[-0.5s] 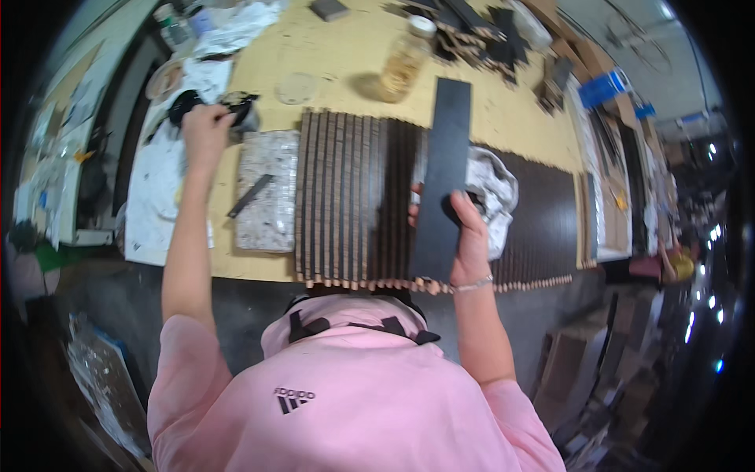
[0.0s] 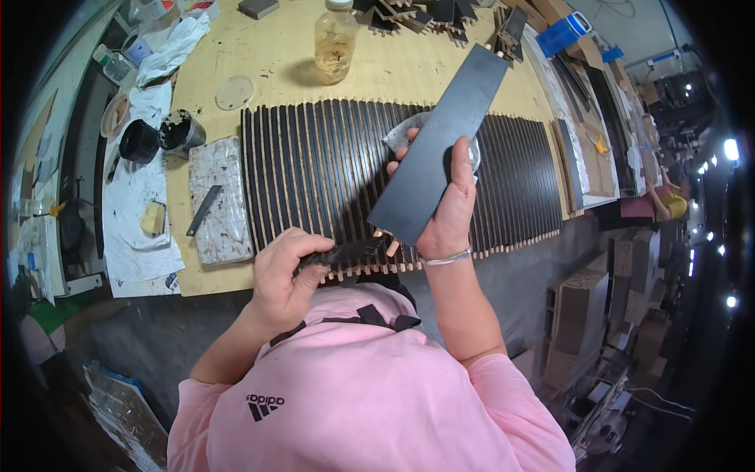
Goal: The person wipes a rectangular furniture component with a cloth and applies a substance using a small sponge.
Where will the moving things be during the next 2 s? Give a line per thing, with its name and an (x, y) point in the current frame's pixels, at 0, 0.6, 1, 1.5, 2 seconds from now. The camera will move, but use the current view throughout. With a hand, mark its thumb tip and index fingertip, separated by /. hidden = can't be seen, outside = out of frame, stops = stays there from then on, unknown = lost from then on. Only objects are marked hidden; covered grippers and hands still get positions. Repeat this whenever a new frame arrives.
black rectangular wooden panel with dowels: (438, 146) (455, 152) (462, 155) stops
black-stained scraper blade: (344, 253) (356, 261) stops
left hand: (325, 260)/(324, 244) (344, 271)/(337, 256) stops
right hand: (465, 140)/(420, 133) (484, 151)/(435, 139) (490, 155)/(444, 138) (494, 158)/(448, 141) (494, 160)/(449, 142)

